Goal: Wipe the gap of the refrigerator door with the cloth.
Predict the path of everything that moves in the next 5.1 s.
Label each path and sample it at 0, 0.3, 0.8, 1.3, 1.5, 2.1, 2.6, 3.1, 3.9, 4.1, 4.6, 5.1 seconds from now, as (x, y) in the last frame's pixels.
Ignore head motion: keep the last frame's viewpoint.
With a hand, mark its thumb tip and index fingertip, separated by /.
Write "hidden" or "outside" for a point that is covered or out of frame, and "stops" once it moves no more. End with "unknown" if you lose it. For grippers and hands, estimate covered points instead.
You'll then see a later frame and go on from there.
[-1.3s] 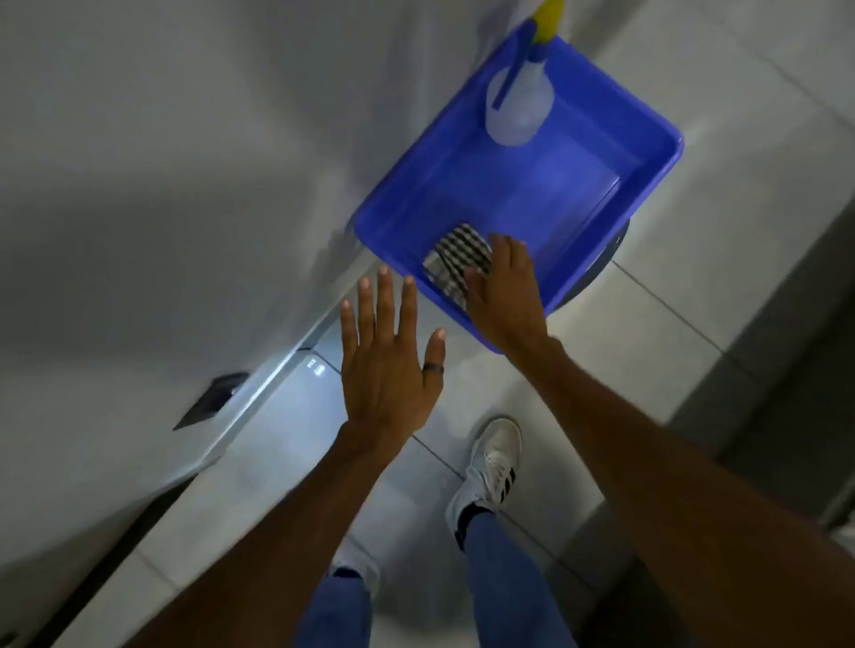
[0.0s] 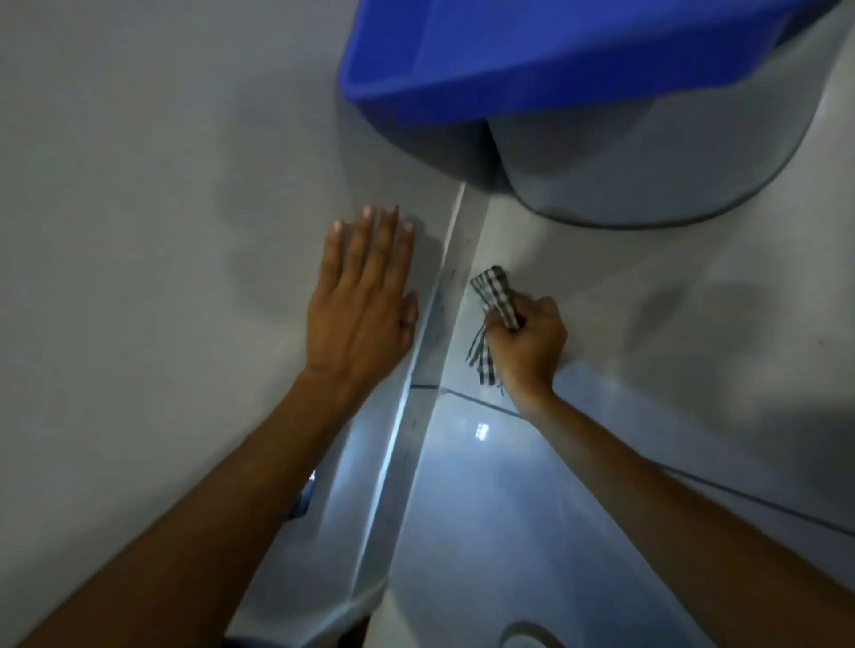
black and white checkered cloth: (493, 321) (433, 343) (475, 210) (431, 361) (464, 238) (457, 253) (426, 357) (444, 289) (402, 438) (419, 380) (388, 503) (383, 517)
left hand: (404, 285)/(392, 214) (393, 288)/(389, 215) (385, 305)/(384, 236) (412, 306)/(416, 240) (387, 292)/(389, 220) (396, 284)/(400, 213) (382, 316)/(388, 249) (345, 352)/(340, 280) (290, 510)/(258, 458) (277, 551)/(245, 503) (281, 549)/(232, 506) (282, 540)/(234, 502)
right hand: (497, 313)/(502, 312) (436, 325)/(443, 317) (459, 205)/(476, 183) (420, 363)/(437, 328) (453, 235)/(474, 207) (454, 244)/(475, 223) (417, 351)/(438, 320) (437, 285)/(461, 261) (391, 439)/(420, 403) (411, 378)/(435, 349) (368, 510)/(405, 465) (369, 519)/(408, 475)

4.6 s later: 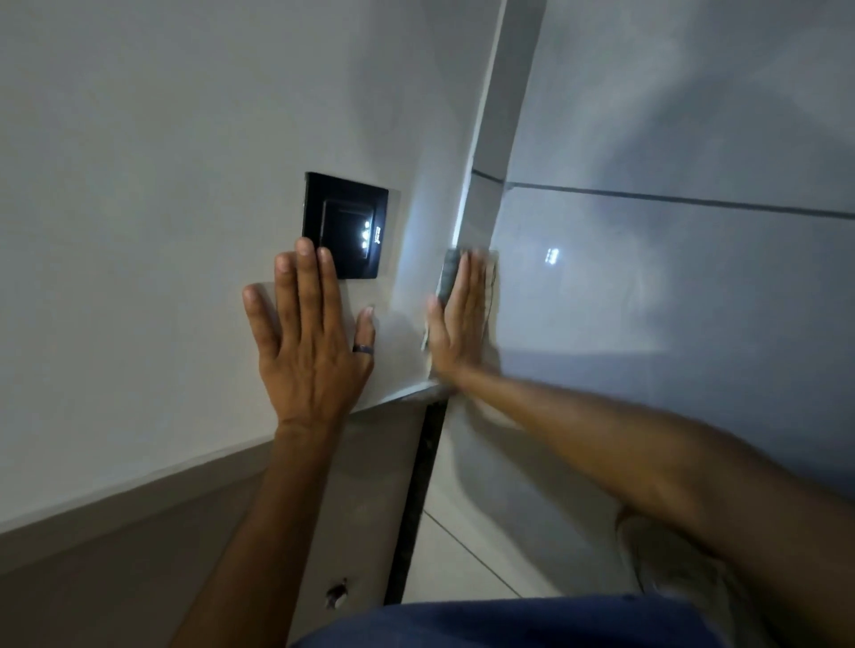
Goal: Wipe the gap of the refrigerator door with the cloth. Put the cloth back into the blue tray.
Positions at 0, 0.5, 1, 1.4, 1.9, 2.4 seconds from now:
black and white checkered cloth: (456, 294) (452, 307) (475, 204) (462, 273) (470, 331) hidden
left hand: (357, 303)/(307, 248) (357, 296)/(307, 242) (353, 299)/(306, 247) (355, 295)/(307, 241) (413, 254)/(373, 226) unknown
right hand: (437, 296)/(471, 256) (438, 304)/(474, 268) (458, 203)/(487, 171) (450, 289)/(474, 241) (501, 279)/(467, 256) unknown

